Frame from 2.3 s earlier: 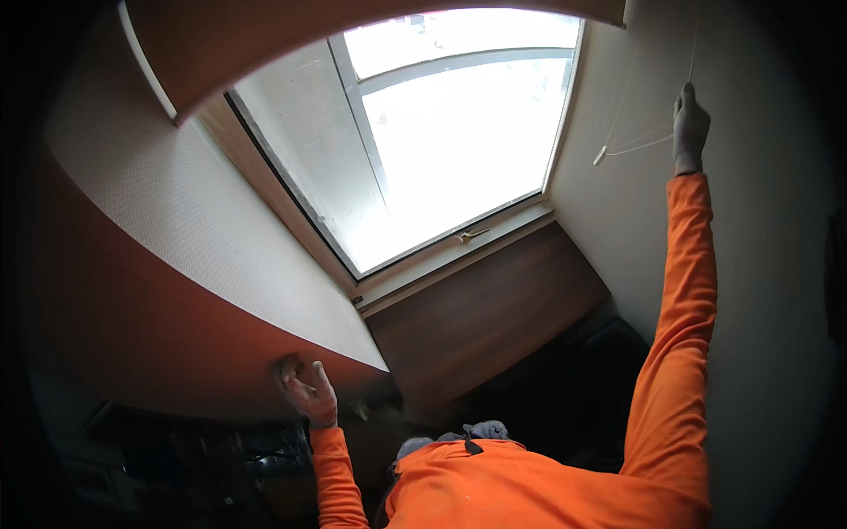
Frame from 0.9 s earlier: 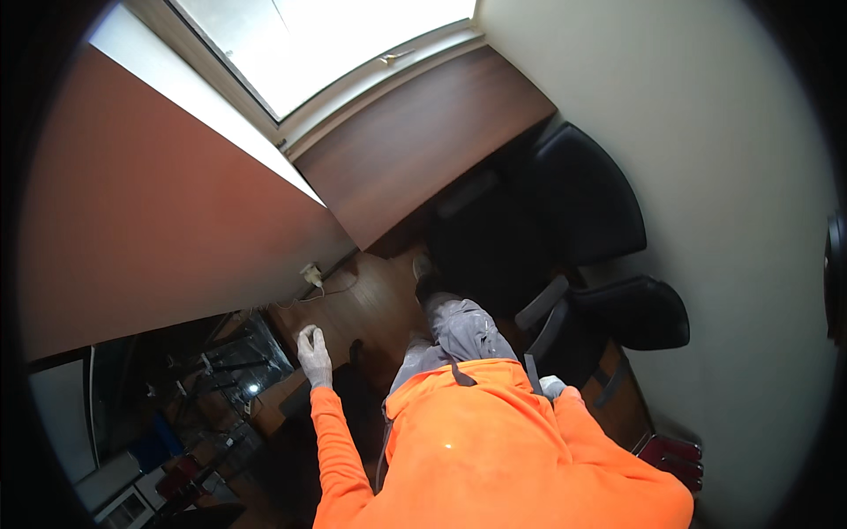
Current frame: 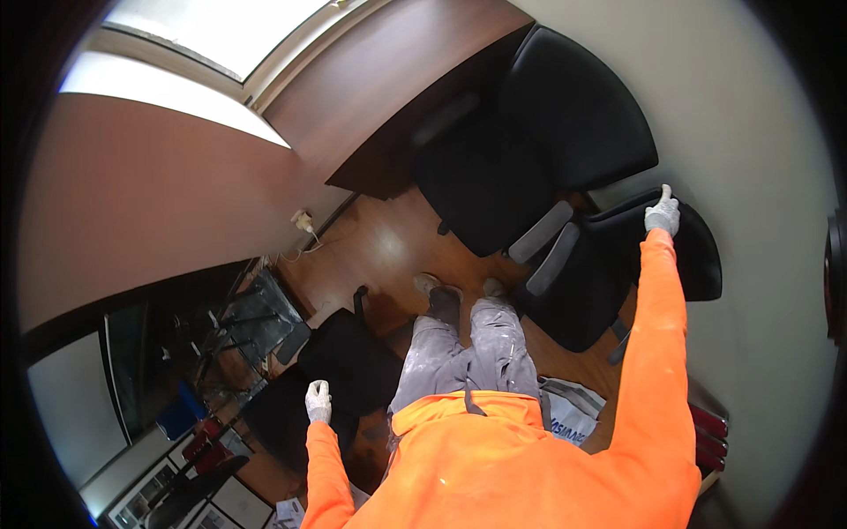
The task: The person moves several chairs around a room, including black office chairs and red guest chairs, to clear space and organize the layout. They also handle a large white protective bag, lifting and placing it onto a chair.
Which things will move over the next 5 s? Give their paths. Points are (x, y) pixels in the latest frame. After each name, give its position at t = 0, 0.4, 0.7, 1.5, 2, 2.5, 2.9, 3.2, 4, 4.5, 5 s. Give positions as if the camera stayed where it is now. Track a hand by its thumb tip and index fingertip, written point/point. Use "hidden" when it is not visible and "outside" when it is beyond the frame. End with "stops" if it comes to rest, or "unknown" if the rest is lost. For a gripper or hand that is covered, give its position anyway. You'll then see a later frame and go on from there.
black office chair with armrests: (324, 381) (324, 381) (324, 381) (324, 381) (324, 381) (327, 389) (326, 383) (336, 355) (363, 273) (376, 259) (405, 273)
left hand: (324, 382)/(324, 382) (409, 398)/(406, 397) (442, 387)/(436, 384) (518, 460)/(519, 459) (394, 480)/(391, 479) (312, 458)/(307, 459) (314, 452)/(306, 457) (320, 431)/(311, 435) (329, 350)/(317, 353) (335, 334)/(348, 329) (378, 349)/(390, 334)
right hand: (656, 209)/(666, 185) (676, 199)/(692, 188) (677, 202)/(689, 185) (517, 329)/(511, 317) (425, 381)/(422, 368) (390, 419)/(381, 404) (395, 415)/(397, 401) (410, 389)/(412, 376) (440, 332)/(447, 313) (470, 451)/(478, 448) (425, 493)/(428, 490)

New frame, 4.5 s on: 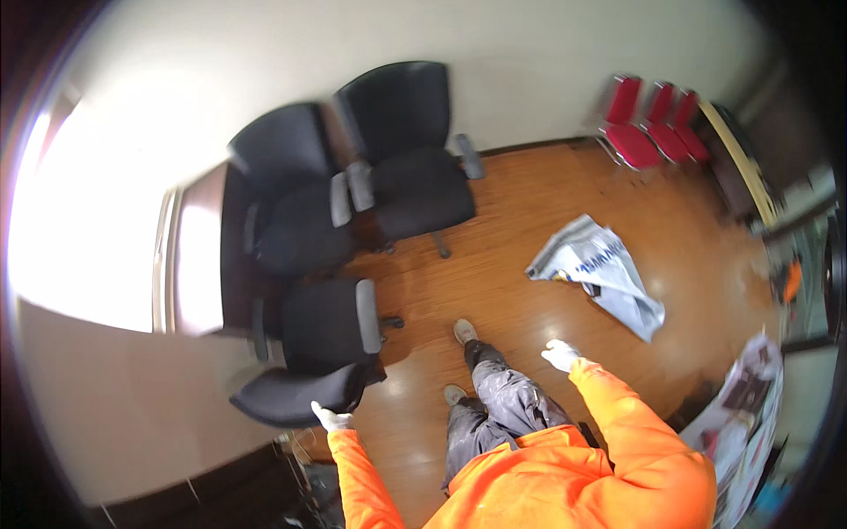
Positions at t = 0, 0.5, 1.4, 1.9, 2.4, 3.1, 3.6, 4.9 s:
black office chair with armrests: (315, 350) (332, 333) hidden hidden (311, 337) stops
left hand: (312, 396)/(329, 393) (334, 366)/(346, 359) (607, 264)/(603, 270) (685, 258)/(678, 255) (702, 265)/(695, 265) (700, 270)/(693, 276) (695, 196)/(689, 202) (714, 215)/(712, 223)
right hand: (542, 353)/(549, 345) (604, 434)/(605, 430) (698, 373)/(692, 377) (681, 402)/(681, 405) (753, 346)/(753, 348) (731, 221)/(729, 220) (702, 167)/(702, 169) (614, 80)/(610, 69)

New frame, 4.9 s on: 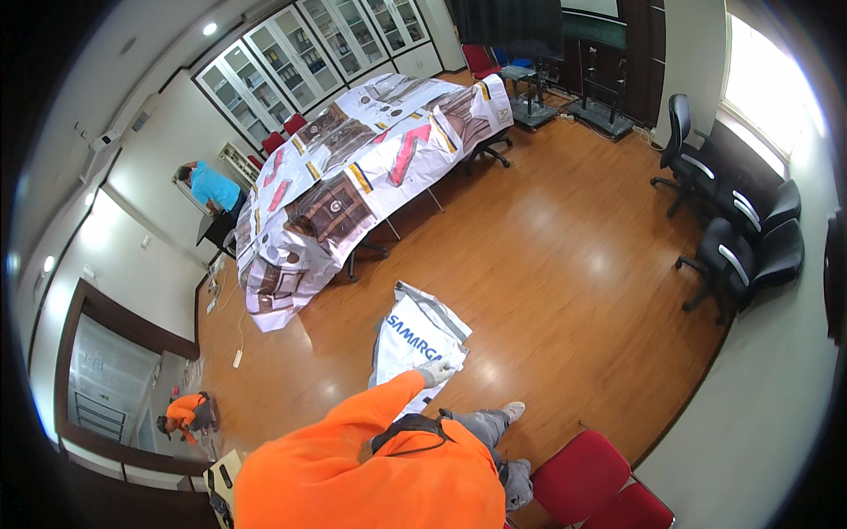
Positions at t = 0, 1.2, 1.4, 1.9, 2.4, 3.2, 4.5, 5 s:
red chair with chrome frame: (596, 489) (585, 448) (595, 417) (640, 290) (654, 215) (700, 198) hidden hidden
left hand: (449, 375)/(445, 371) (473, 368)/(469, 364) (479, 326)/(474, 324) (512, 242)/(509, 242) (503, 208)/(499, 213) (546, 129)/(545, 131) (617, 317)/(616, 320) (596, 464)/(600, 461)
right hand: outside (577, 514)/(560, 524) (581, 478)/(571, 479) (635, 322)/(631, 326) (663, 238)/(655, 242) (684, 204)/(679, 205) (488, 302)/(486, 302) (445, 335)/(447, 332)

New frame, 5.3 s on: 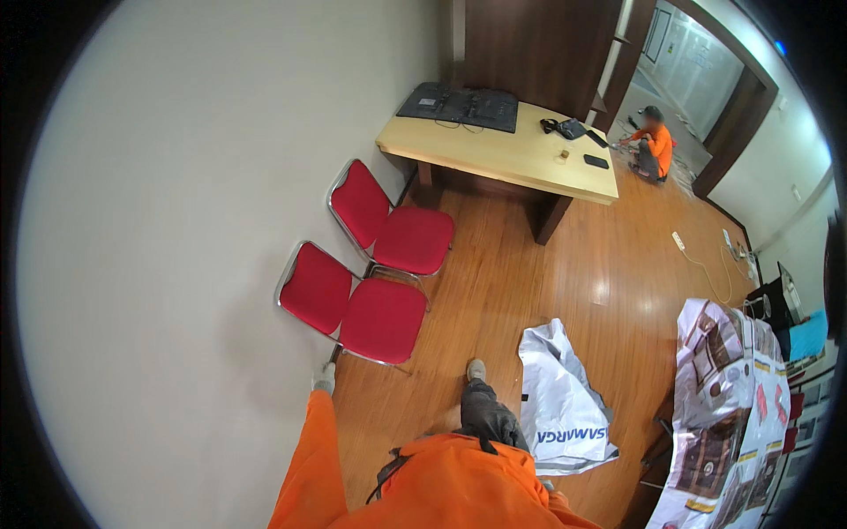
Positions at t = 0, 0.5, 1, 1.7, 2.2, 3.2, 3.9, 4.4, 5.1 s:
red chair with chrome frame: (355, 307) (355, 307) (356, 313) (358, 326) (367, 334) (510, 415) (564, 371) (554, 374) (523, 423)
red chair with chrome frame: (393, 225) (393, 225) (393, 225) (390, 237) (389, 235) (404, 251) (373, 374) (334, 452) (322, 460)
left hand: (330, 366)/(328, 365) (291, 314)/(272, 316) (307, 289)/(287, 285) (291, 327)/(281, 331) (306, 341)/(298, 344) (584, 434)/(591, 437) (627, 341)/(636, 341) (625, 376)/(633, 374) (567, 437)/(573, 431)
right hand: (536, 468)/(532, 472) (569, 293)/(567, 298) (465, 208)/(459, 207) (341, 186)/(347, 191) (339, 184)/(347, 187) (334, 229)/(338, 233) (367, 420)/(367, 417) (371, 473)/(365, 471) (351, 463)/(350, 461)

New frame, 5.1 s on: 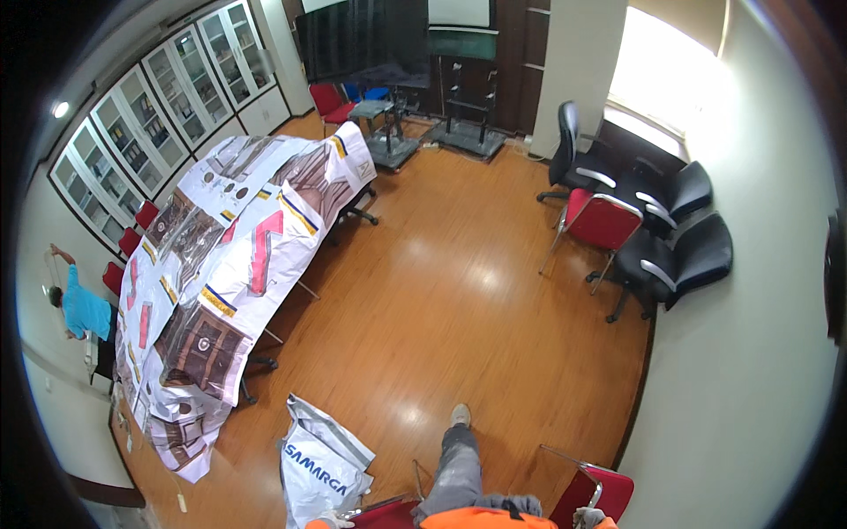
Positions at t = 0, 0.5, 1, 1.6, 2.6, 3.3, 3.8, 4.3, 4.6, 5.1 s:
red chair with chrome frame: (384, 516) (357, 453) (345, 322) (327, 291) hidden hidden hidden (377, 286) stops
red chair with chrome frame: (592, 499) (574, 466) (550, 402) (500, 258) (455, 165) (486, 132) (516, 134) (524, 126) (524, 133) (524, 137)
left hand: (347, 528)/(338, 521) (322, 442)/(317, 436) (312, 299)/(308, 297) (316, 277)/(311, 277) (420, 164)/(418, 165) (464, 133)/(465, 133) (506, 141)/(507, 143) (505, 134)/(507, 137) (512, 128)/(514, 133) (482, 140)/(477, 146)
right hand: (566, 511)/(567, 514) (567, 469)/(566, 473) (555, 372)/(559, 375) (459, 236)/(460, 246) (431, 164)/(432, 164) (475, 128)/(473, 128) (515, 134)/(515, 135) (516, 118)/(520, 119) (473, 157)/(473, 165) (364, 197)/(357, 199)

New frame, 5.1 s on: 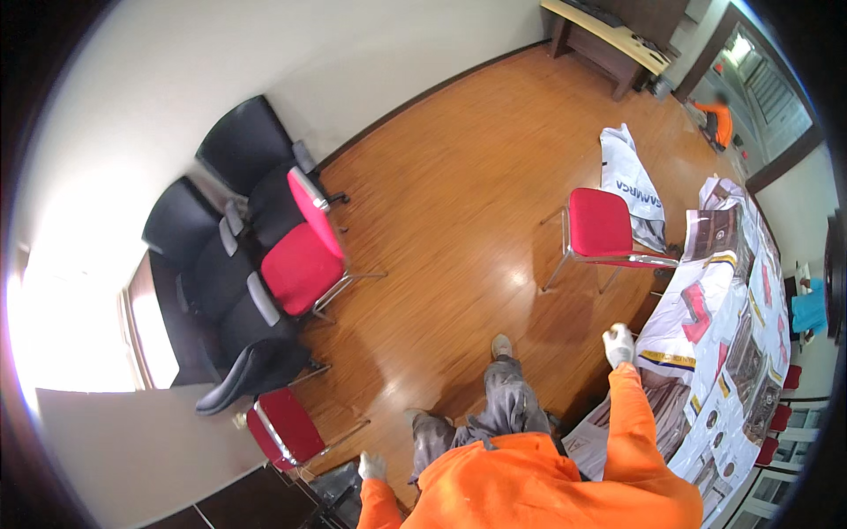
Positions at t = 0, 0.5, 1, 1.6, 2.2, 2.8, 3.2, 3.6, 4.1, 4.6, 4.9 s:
red chair with chrome frame: (606, 231) (603, 227) (578, 258) (443, 361) (392, 372) (351, 375) (357, 364) (382, 319) hidden hidden hidden
left hand: (358, 448)/(367, 447) (448, 380)/(438, 372) (462, 391)/(460, 387) (419, 409)/(435, 406) (396, 431)/(400, 431) (342, 438)/(348, 432) (377, 395)/(386, 396) (434, 339)/(428, 345) (455, 199)/(457, 198) (531, 139)/(529, 142) (557, 137)/(551, 141)
right hand: (605, 333)/(614, 327) (629, 264)/(631, 258) (574, 266)/(576, 267) (442, 421)/(444, 419) (458, 381)/(462, 383) (384, 390)/(392, 394) (568, 325)/(570, 323) (600, 339)/(600, 344) (616, 264)/(614, 270) (629, 245)/(624, 247) (623, 232)/(622, 235)

